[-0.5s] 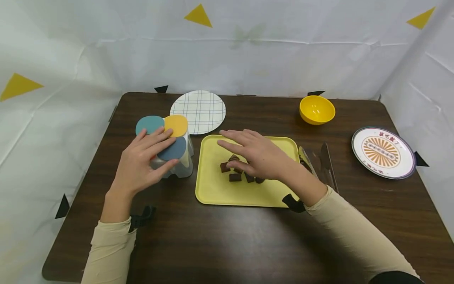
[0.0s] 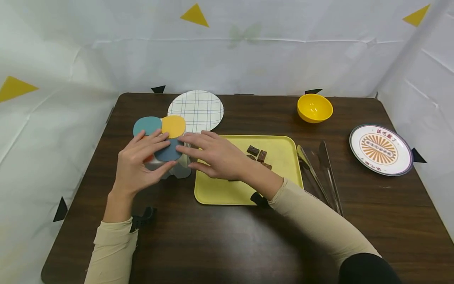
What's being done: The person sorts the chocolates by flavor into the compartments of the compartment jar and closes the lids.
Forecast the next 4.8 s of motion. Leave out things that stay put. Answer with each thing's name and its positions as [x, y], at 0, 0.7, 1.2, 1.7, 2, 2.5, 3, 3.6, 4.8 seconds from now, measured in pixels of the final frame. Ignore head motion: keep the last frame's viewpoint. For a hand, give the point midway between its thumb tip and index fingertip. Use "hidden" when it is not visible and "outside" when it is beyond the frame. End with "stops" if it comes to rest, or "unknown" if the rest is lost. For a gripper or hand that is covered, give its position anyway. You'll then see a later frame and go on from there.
blue jar lid: [170, 149] [169, 150] [168, 150] [168, 150] [168, 150] [168, 150] [167, 150] [166, 148] [165, 141]
left hand: [177, 152] [176, 151] [176, 151] [176, 150] [176, 150] [176, 151] [175, 151] [175, 148] [171, 140]
right hand: [188, 159] [179, 156] [180, 154] [180, 153] [180, 153] [181, 154] [179, 154] [180, 150] [178, 139]

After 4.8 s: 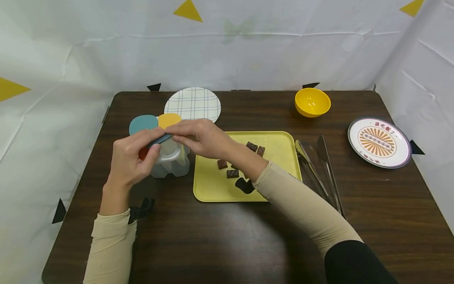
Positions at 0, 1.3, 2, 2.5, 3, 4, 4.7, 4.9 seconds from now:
metal tongs: [323, 173] [323, 173] [323, 173] [323, 173] [320, 167] [320, 166] stops
right hand: [174, 137] [187, 139] [263, 143] [306, 148] [319, 160] stops

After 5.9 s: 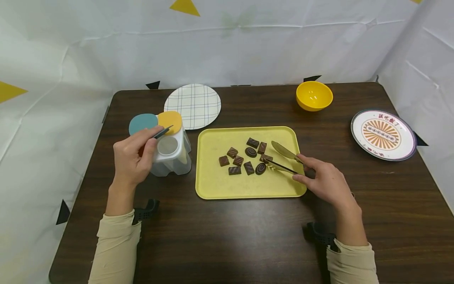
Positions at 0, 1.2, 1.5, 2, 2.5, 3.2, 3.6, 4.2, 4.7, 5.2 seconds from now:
metal tongs: [296, 165] [289, 166] [288, 168] [292, 166] [294, 165] [294, 163] [293, 166] [293, 166] [291, 158] [276, 147]
rectangular brown chocolate: [266, 159] [266, 159] [266, 159] [266, 159] [267, 155] [266, 153] [265, 158] [265, 159] [260, 150] [239, 144]
oval dark chocolate: [260, 168] [259, 175] [258, 179] stops
right hand: [294, 164] [285, 167] [288, 169] [294, 169] [295, 168] [296, 165] [295, 168] [295, 167] [292, 159] [276, 149]

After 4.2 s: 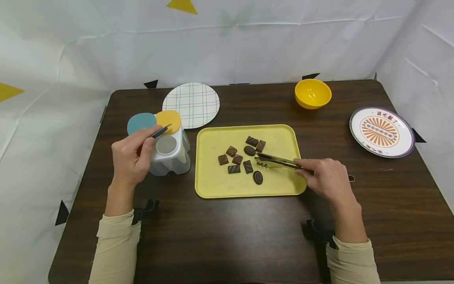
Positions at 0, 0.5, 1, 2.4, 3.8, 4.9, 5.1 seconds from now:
metal tongs: [292, 164] [291, 156] [275, 147] [204, 141] [228, 136] [289, 150] [289, 150]
rectangular brown chocolate: [264, 158] [259, 149] [238, 143] [165, 144] hidden hidden hidden
right hand: [294, 166] [291, 158] [275, 148] [209, 140] [234, 137] [291, 151] [291, 151]

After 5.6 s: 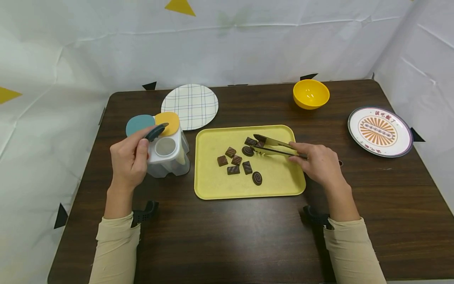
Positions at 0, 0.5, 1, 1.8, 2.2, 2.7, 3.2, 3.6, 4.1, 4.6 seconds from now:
metal tongs: [288, 150] [288, 150] [289, 145] [261, 145] [230, 142] [205, 143] [201, 143] [202, 141] [228, 130] [264, 134]
rectangular brown chocolate: [260, 145] [259, 144] [260, 137] [225, 141] [193, 141] [169, 143] [167, 144] hidden hidden hidden
right hand: [288, 151] [289, 150] [290, 146] [264, 146] [236, 143] [212, 143] [208, 143] [210, 142] [232, 132] [265, 133]

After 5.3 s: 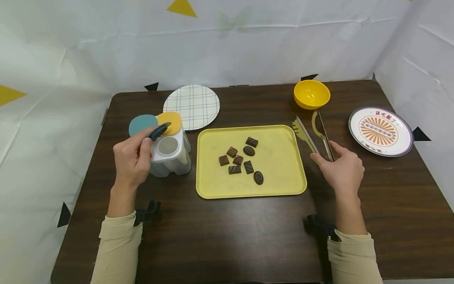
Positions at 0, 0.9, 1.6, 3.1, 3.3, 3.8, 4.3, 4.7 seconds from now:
blue jar lid: [158, 131] [159, 132] [160, 134] [168, 144] stops
metal tongs: [323, 148] [335, 158] stops
left hand: [158, 134] [160, 134] [160, 135] [170, 144] stops
right hand: [320, 146] [332, 155] [333, 152] [196, 154] [184, 157] [177, 158] [176, 152] [177, 151]

